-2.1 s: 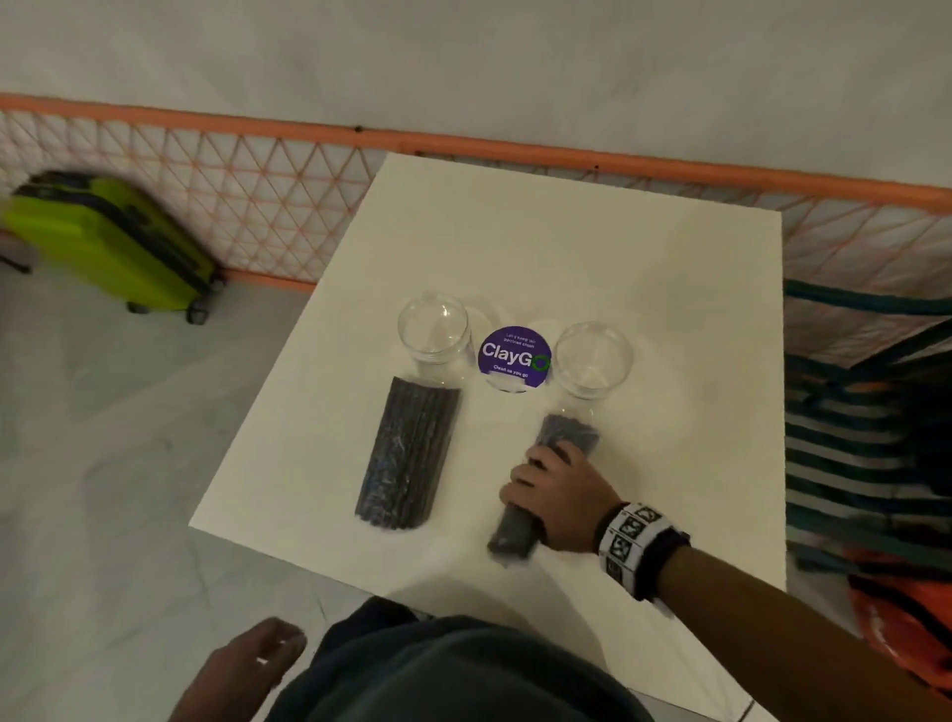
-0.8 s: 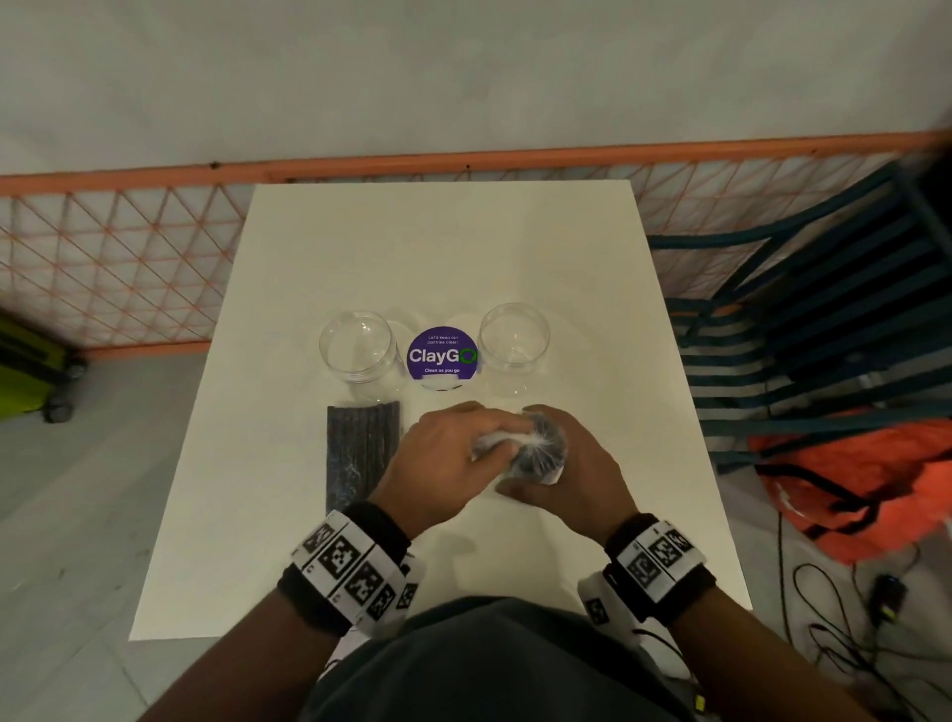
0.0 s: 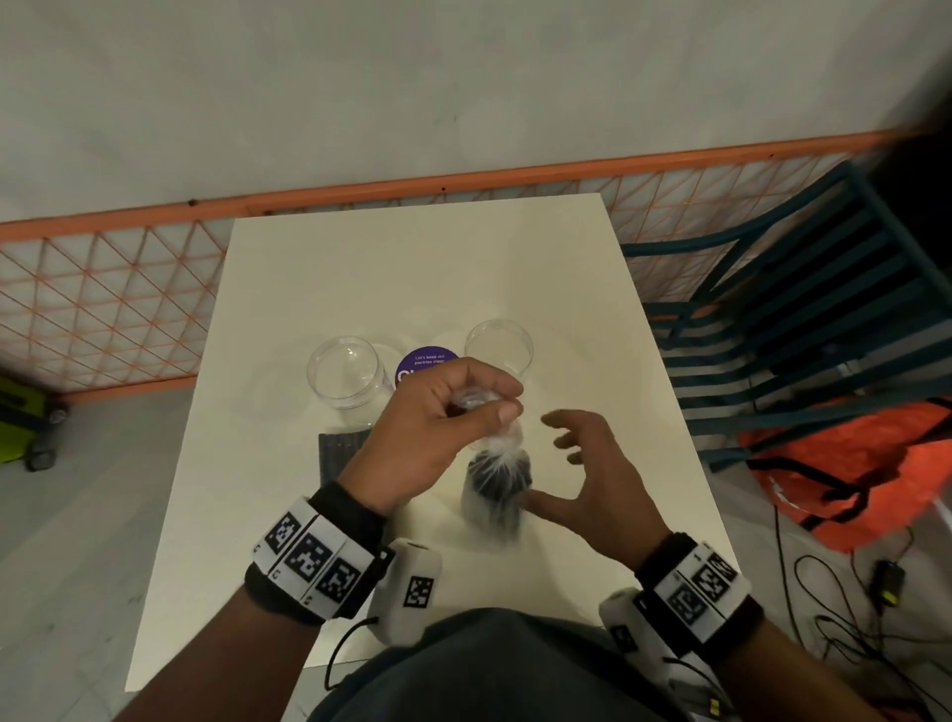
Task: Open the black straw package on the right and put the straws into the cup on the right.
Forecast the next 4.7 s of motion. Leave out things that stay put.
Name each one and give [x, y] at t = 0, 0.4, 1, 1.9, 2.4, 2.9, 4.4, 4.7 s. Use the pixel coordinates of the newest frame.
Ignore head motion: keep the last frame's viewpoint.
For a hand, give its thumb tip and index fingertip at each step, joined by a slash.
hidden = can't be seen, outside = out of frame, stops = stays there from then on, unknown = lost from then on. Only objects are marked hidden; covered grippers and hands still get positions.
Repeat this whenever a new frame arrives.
bundle of thin black straws: [497, 491] [511, 491] [508, 440] [499, 457] [508, 478] [511, 463] [479, 444] [454, 422]
clear plastic straw bag: [497, 469] [503, 461] [513, 424] [517, 449] [509, 465] [512, 462] [479, 439] [455, 410]
left hand: [509, 410]/[517, 392] [486, 368]/[501, 334] [519, 380]/[533, 355] [513, 475]/[501, 432] [527, 504]/[505, 454] [514, 492]/[495, 450] [510, 499]/[482, 437] [473, 473]/[473, 434]
right hand: [514, 505]/[534, 428] [553, 503]/[564, 470] [479, 472]/[496, 406] [479, 487]/[500, 457] [511, 498]/[514, 486] [502, 499]/[506, 453] [467, 455]/[472, 445] [518, 419]/[495, 372]

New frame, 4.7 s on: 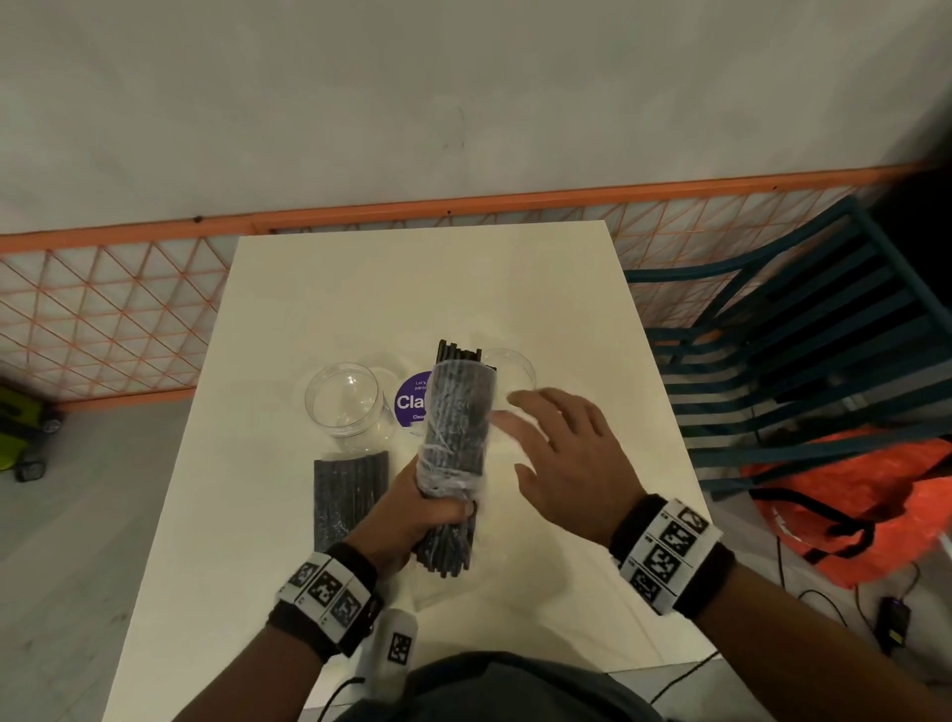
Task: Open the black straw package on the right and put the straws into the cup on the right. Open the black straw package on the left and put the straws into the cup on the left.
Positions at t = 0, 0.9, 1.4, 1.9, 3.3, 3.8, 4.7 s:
bundle of thin black straws: [454, 454] [553, 292] [517, 356] [509, 373] stops
bundle of thick black straws: [348, 521] [348, 521] [348, 521] [348, 521] [348, 521] [332, 543] [312, 526]
clear plastic straw bag: [455, 447] [575, 259] [536, 296] [632, 240] [513, 556] [373, 580] [373, 580]
clear plastic straw bag: [348, 521] [348, 521] [348, 521] [348, 521] [348, 521] [332, 543] [312, 526]
left hand: [472, 514]/[473, 469] [464, 403]/[465, 397] [426, 525]/[425, 517] [420, 535]/[416, 526] [343, 614]/[328, 577] [329, 664]/[362, 588] [277, 507]/[283, 474]
right hand: [520, 458]/[498, 410] [517, 294]/[543, 279] [487, 349]/[517, 325] [582, 240]/[602, 242] [529, 522]/[543, 497] [422, 571]/[425, 549] [345, 545]/[353, 491]

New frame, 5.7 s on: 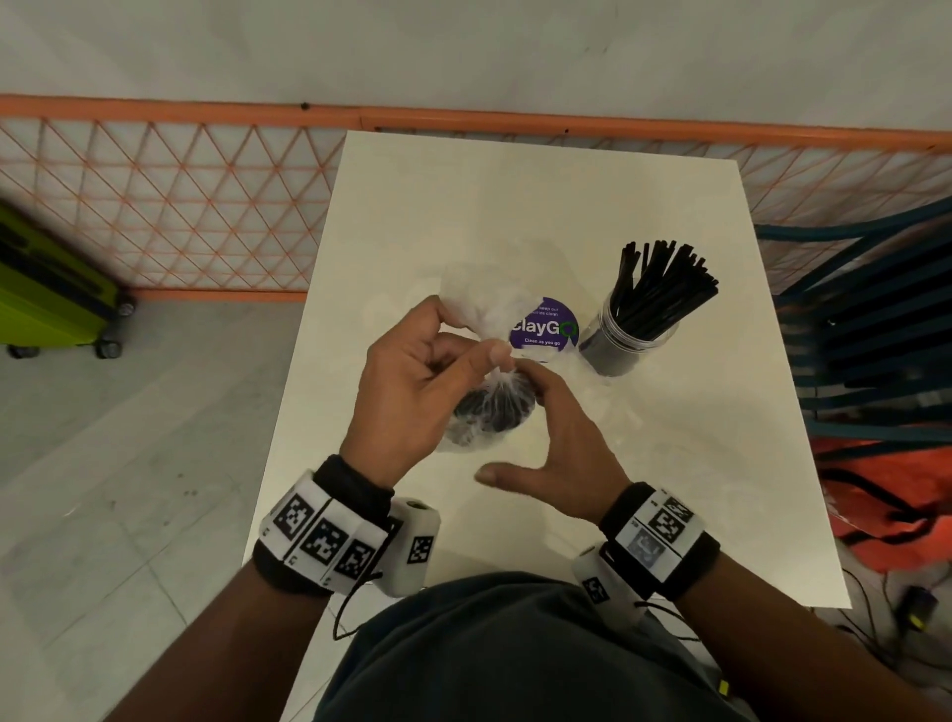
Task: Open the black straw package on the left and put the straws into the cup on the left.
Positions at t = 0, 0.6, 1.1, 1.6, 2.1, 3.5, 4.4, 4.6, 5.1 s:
bundle of thick black straws: [491, 405] [490, 415] [495, 414] [492, 421] [488, 414] [484, 436] [480, 413] [458, 410] [499, 425]
clear plastic straw bag: [491, 380] [495, 384] [500, 388] [492, 403] [488, 401] [482, 438] [480, 415] [458, 407] [499, 432]
left hand: [500, 341]/[484, 330] [504, 352]/[506, 350] [505, 357]/[517, 361] [480, 363]/[501, 357] [500, 453]/[461, 367] [497, 462]/[488, 434] [502, 468]/[484, 433] [489, 473]/[479, 456] [512, 473]/[522, 442]
right hand: [488, 454]/[520, 363] [502, 453]/[525, 367] [472, 449]/[500, 370] [480, 453]/[498, 384] [470, 435]/[490, 382] [478, 469]/[481, 401] [472, 463]/[483, 422] [504, 446]/[502, 413] [485, 412]/[446, 409]

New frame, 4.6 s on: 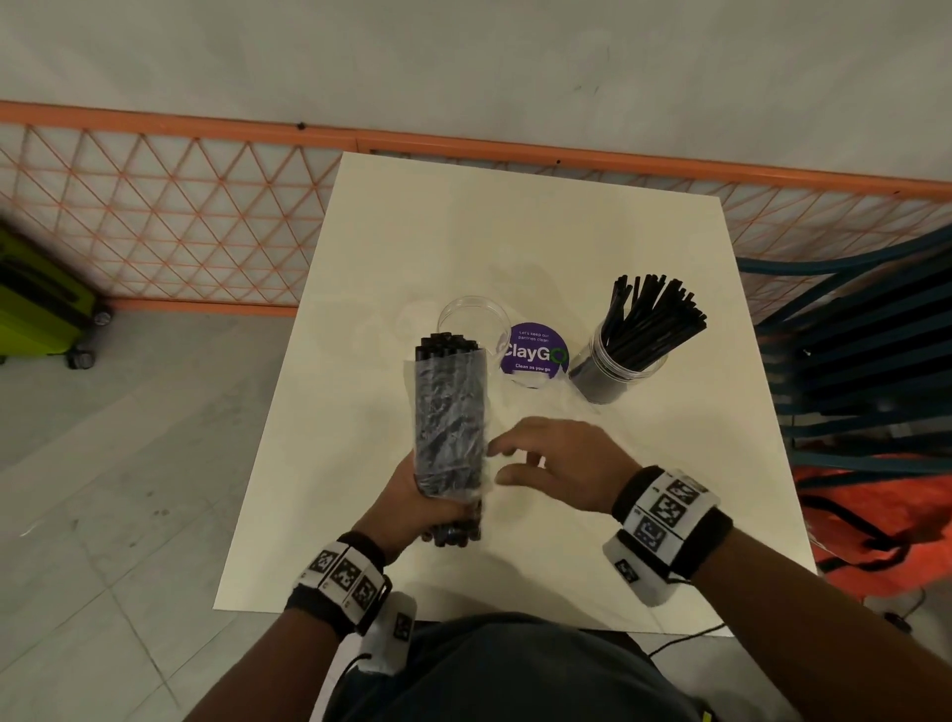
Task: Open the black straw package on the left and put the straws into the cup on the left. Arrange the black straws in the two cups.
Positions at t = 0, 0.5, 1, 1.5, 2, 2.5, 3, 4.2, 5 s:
bundle of thick black straws: [449, 438] [492, 456] [450, 394] [535, 241] [500, 278] [488, 313] [488, 313] [501, 306] [498, 303]
clear plastic straw bag: [449, 435] [484, 460] [421, 414] [545, 209] [504, 253] [550, 222] [642, 225] [539, 519] [539, 519]
left hand: [479, 505]/[469, 486] [506, 507]/[515, 474] [398, 288]/[464, 378] [493, 232]/[509, 221] [475, 257]/[484, 260] [439, 294]/[441, 288] [413, 414]/[413, 417] [540, 331]/[490, 269] [515, 322]/[493, 281]
right hand: [497, 478]/[494, 443] [479, 444]/[438, 439] [430, 421]/[416, 361] [496, 240]/[524, 204] [457, 277]/[501, 255] [522, 240]/[544, 215] [581, 297]/[604, 253] [609, 457]/[620, 418] [478, 306]/[507, 251]

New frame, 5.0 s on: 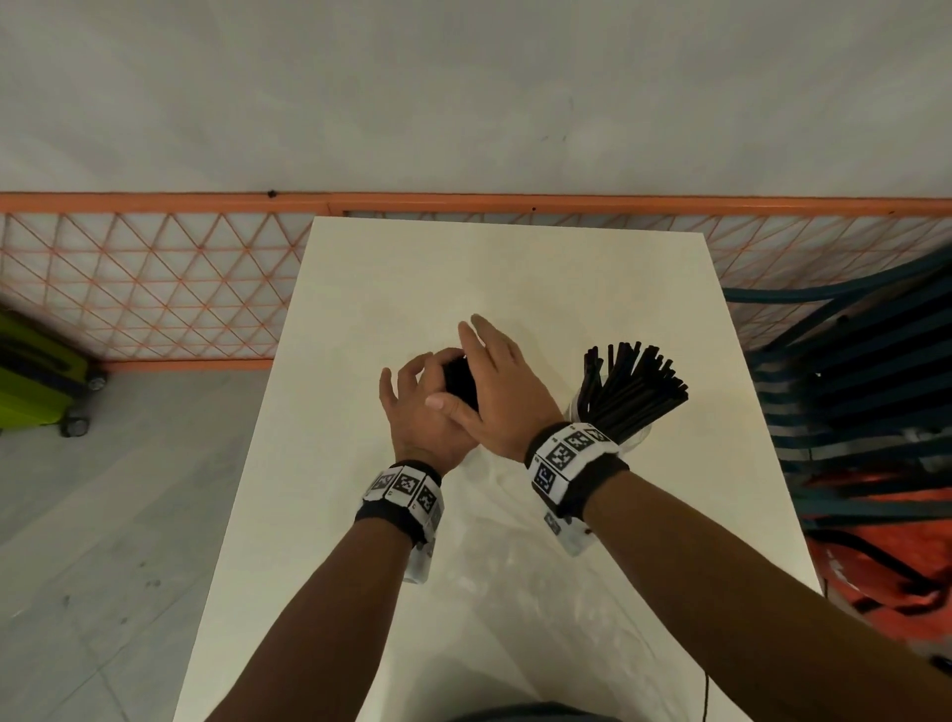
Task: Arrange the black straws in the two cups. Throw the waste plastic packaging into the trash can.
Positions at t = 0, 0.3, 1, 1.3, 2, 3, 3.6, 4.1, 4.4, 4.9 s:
bundle of thin black straws: [619, 402] [619, 402] [619, 402] [619, 402] [619, 402] [640, 408] [636, 408] [648, 404] [631, 410] [631, 410]
bundle of thick black straws: [460, 386] [455, 385] [451, 388] [451, 385] [440, 398] stops
clear plastic straw bag: [573, 581] [573, 581] [573, 581] [573, 581] [573, 581] [573, 581] [573, 581] [573, 581] [573, 581] [546, 607]
clear plastic straw bag: [528, 581] [528, 581] [528, 581] [528, 581] [528, 581] [528, 581] [528, 581] [528, 581] [528, 581] [519, 619]
left hand: [481, 403]/[457, 357] [469, 401]/[448, 356] [480, 408]/[453, 354] [484, 409]/[449, 353] [590, 477]/[548, 416] [654, 425]/[631, 384] [649, 414]/[629, 375] [677, 443]/[626, 361] [674, 457]/[612, 359] [542, 666]/[550, 563]
right hand: [434, 397]/[466, 330] [430, 398]/[460, 340] [421, 407]/[450, 333] [426, 406]/[455, 328] [684, 362]/[692, 323] [638, 407]/[654, 345] [631, 404]/[653, 351] [677, 397]/[699, 347] [715, 485]/[718, 446] [610, 685]/[609, 545]

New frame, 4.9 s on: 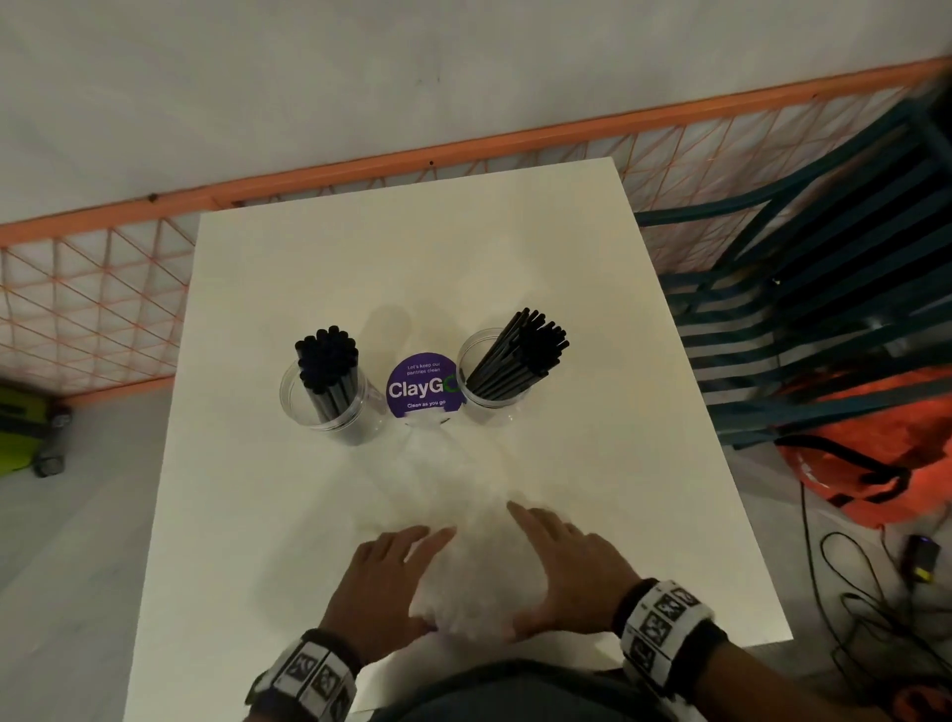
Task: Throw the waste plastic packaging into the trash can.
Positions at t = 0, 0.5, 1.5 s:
clear plastic straw bag: [491, 563] [505, 525] [605, 572]
clear plastic straw bag: [469, 578] [484, 563] [642, 597]
left hand: [454, 626]/[458, 527] [496, 576]/[509, 520] outside/[857, 639]
right hand: [502, 636]/[514, 499] [507, 551]/[496, 515] [794, 721]/[788, 656]

